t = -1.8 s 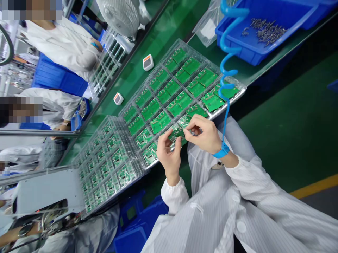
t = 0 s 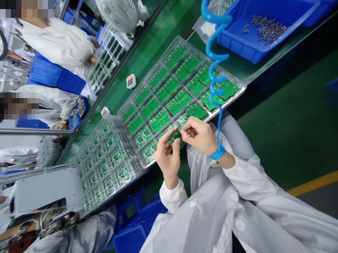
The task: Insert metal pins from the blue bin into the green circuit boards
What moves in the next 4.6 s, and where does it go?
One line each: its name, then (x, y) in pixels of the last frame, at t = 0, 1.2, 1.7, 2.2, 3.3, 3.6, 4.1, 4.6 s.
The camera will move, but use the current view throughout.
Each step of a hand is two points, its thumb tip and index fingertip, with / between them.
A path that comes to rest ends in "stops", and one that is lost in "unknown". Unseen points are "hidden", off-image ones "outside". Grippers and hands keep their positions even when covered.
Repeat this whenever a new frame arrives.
green circuit board: (175, 136) (172, 133) (173, 134) (173, 134) (165, 140) stops
left hand: (179, 138)/(172, 130) (173, 139)/(164, 126) (171, 139)/(166, 130) (166, 138)/(162, 133) (163, 143)/(159, 139) (158, 143)/(160, 146) (168, 143)/(169, 139) (171, 145)/(173, 140)
right hand: (181, 130)/(185, 135) (188, 122)/(188, 124) (193, 117)/(194, 120) (193, 117)/(193, 120) (173, 144)/(170, 142) (171, 147)/(165, 146) (173, 142)/(172, 143) (174, 142)/(173, 143)

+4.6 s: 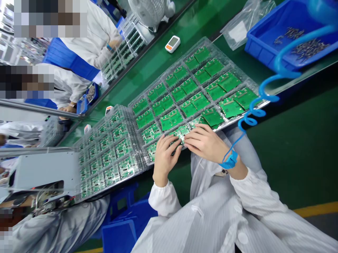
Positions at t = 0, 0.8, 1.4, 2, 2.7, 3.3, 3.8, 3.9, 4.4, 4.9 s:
left hand: (180, 146)/(183, 141) (173, 151)/(176, 151) (179, 127)/(178, 121) (169, 123)/(172, 121) (171, 118)/(168, 123) (168, 123)/(165, 129) (179, 131)/(176, 134) (180, 132)/(177, 134) (181, 133)/(179, 134) (190, 133)/(189, 134)
right hand: (185, 144)/(183, 144) (186, 144)/(184, 143) (198, 134)/(194, 136) (210, 127)/(207, 129) (215, 125)/(212, 127) (210, 128)/(207, 128) (217, 120)/(211, 117) (222, 118)/(213, 115) (219, 118)/(214, 117) (212, 121)/(209, 118)

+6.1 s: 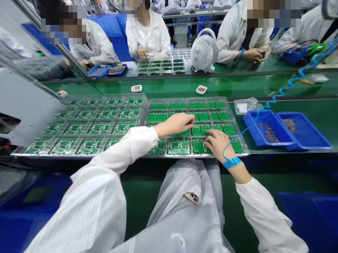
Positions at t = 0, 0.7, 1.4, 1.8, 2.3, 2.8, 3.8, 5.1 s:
left hand: (193, 125)/(192, 125) (200, 118)/(195, 119) (196, 111)/(193, 113) (195, 110)/(191, 111) (194, 110)/(190, 111) (192, 112)/(191, 112) (195, 108)/(192, 112) (195, 110)/(191, 113)
right hand: (206, 142)/(207, 143) (208, 134)/(208, 134) (194, 111)/(193, 112) (191, 112)/(191, 112) (194, 111)/(193, 112) (194, 110)/(194, 112) (193, 112)/(193, 112) (193, 111)/(191, 112)

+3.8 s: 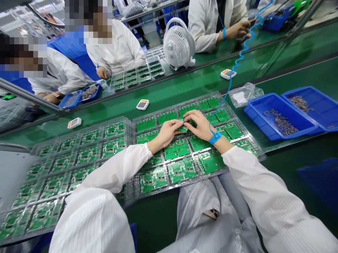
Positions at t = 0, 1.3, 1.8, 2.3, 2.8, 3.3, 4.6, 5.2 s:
green circuit board: (182, 128) (182, 130) (183, 124) (183, 121) (185, 121) (185, 122) (181, 124) (182, 125)
left hand: (185, 121)/(184, 124) (186, 123)/(182, 125) (186, 126)/(182, 117) (187, 127)/(179, 118) (184, 126)/(178, 115) (190, 132)/(186, 115) (184, 125)/(181, 117) (185, 126)/(182, 119)
right hand: (185, 123)/(185, 123) (184, 123)/(182, 124) (188, 117)/(191, 119) (188, 118)/(193, 120) (187, 117)/(193, 119) (187, 118)/(192, 118) (217, 101)/(217, 103) (264, 118)/(264, 117)

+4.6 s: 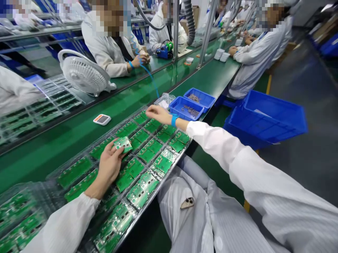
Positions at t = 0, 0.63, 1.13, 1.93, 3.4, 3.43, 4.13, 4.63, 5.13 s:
right hand: (146, 113)/(147, 114) (183, 112)/(184, 111) (185, 111)/(183, 110) (185, 110)/(183, 108) (187, 105)/(183, 106) (187, 104)/(183, 105) (185, 107)/(182, 106) (182, 106)/(180, 108) (182, 106)/(180, 108)

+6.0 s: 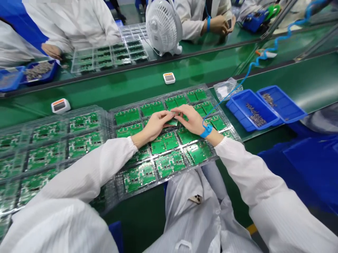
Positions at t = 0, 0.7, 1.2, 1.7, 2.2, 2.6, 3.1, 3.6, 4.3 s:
right hand: (176, 117)/(170, 112) (172, 119)/(172, 116) (173, 117)/(174, 117) (173, 118)/(173, 116) (174, 117)/(175, 117) (173, 118)/(176, 119) (172, 120)/(179, 124) stops

